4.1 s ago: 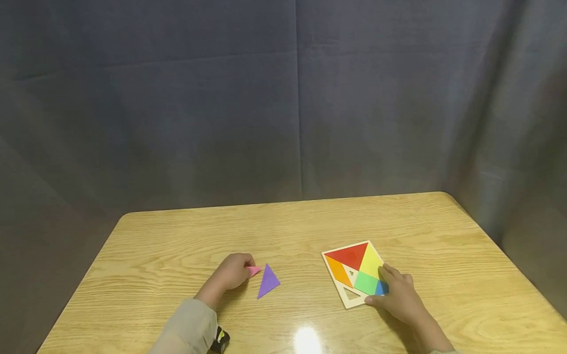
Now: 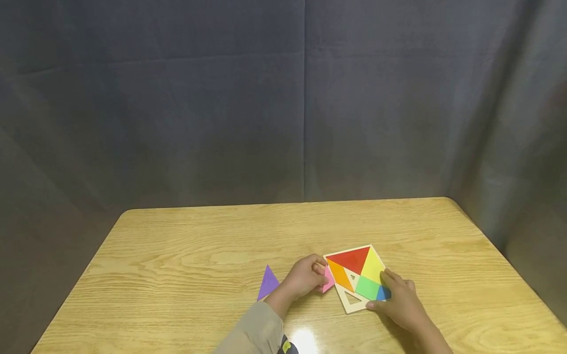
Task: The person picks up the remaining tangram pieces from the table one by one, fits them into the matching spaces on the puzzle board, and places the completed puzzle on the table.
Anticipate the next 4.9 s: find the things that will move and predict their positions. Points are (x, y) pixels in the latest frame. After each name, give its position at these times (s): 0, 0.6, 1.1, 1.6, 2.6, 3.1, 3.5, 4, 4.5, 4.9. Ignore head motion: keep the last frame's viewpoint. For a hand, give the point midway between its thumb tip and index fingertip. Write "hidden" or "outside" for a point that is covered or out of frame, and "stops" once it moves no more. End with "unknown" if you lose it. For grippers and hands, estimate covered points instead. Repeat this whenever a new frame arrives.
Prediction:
small pink triangle tangram piece: (329, 280) (334, 279) (340, 279) (344, 281) (349, 280) (351, 278) stops
left hand: (327, 268) (333, 267) (337, 268) (341, 269) (344, 268) (343, 267) (343, 267) (344, 265) (341, 260) (344, 266)

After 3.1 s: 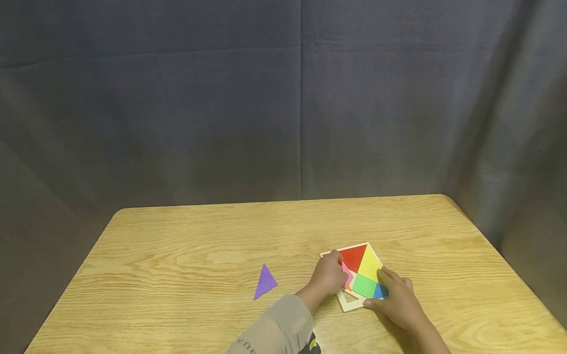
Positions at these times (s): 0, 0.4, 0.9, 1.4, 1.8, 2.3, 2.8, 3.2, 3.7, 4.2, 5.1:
left hand: (340, 265) (340, 265) (341, 263) (338, 258) (341, 264) (345, 266) (345, 264) (343, 265) (334, 269) (334, 272) (319, 271)

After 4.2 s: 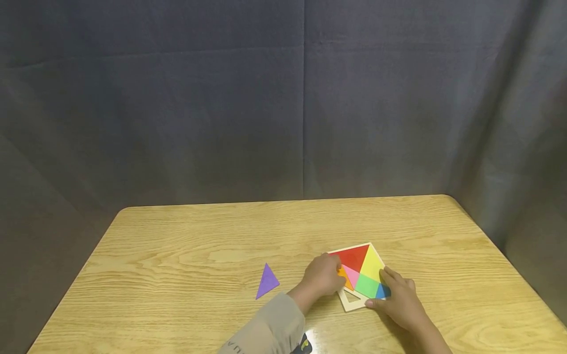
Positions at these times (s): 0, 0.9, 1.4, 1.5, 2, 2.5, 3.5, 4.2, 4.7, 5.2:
purple triangle tangram piece: (268, 281) (268, 281) (268, 281) (268, 281) (268, 281) hidden hidden (271, 272) (273, 271) (275, 269)
left hand: (336, 272) (321, 271) (311, 272) (308, 273) (301, 271) (295, 269) (279, 268) stops

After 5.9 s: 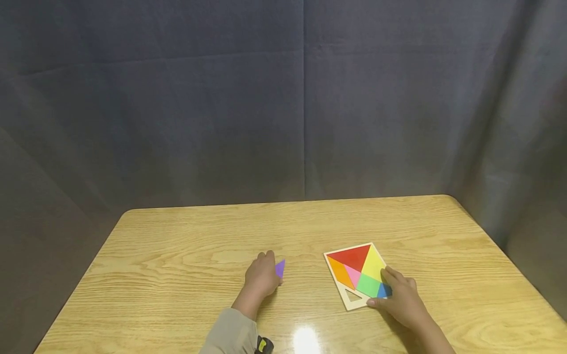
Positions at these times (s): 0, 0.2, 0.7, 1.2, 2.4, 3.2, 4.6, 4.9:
purple triangle tangram piece: (279, 269) (280, 271) (279, 272) (280, 279) (302, 285) (315, 287) (339, 289) (343, 289)
left hand: (279, 264) (280, 265) (278, 268) (276, 268) (302, 272) (316, 272) (336, 275) (339, 275)

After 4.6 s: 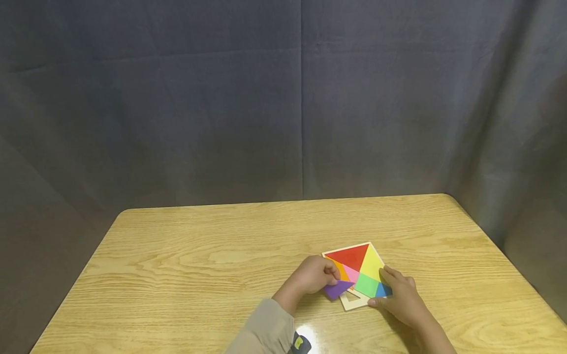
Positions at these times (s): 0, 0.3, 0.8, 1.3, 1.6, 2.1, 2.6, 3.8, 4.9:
purple triangle tangram piece: (338, 289) (341, 289) (344, 290) (348, 291) (350, 292) (352, 295) (353, 296) (359, 298) (359, 297)
left hand: (334, 275) (337, 275) (341, 276) (344, 276) (346, 278) (349, 280) (350, 281) (355, 286) (355, 289)

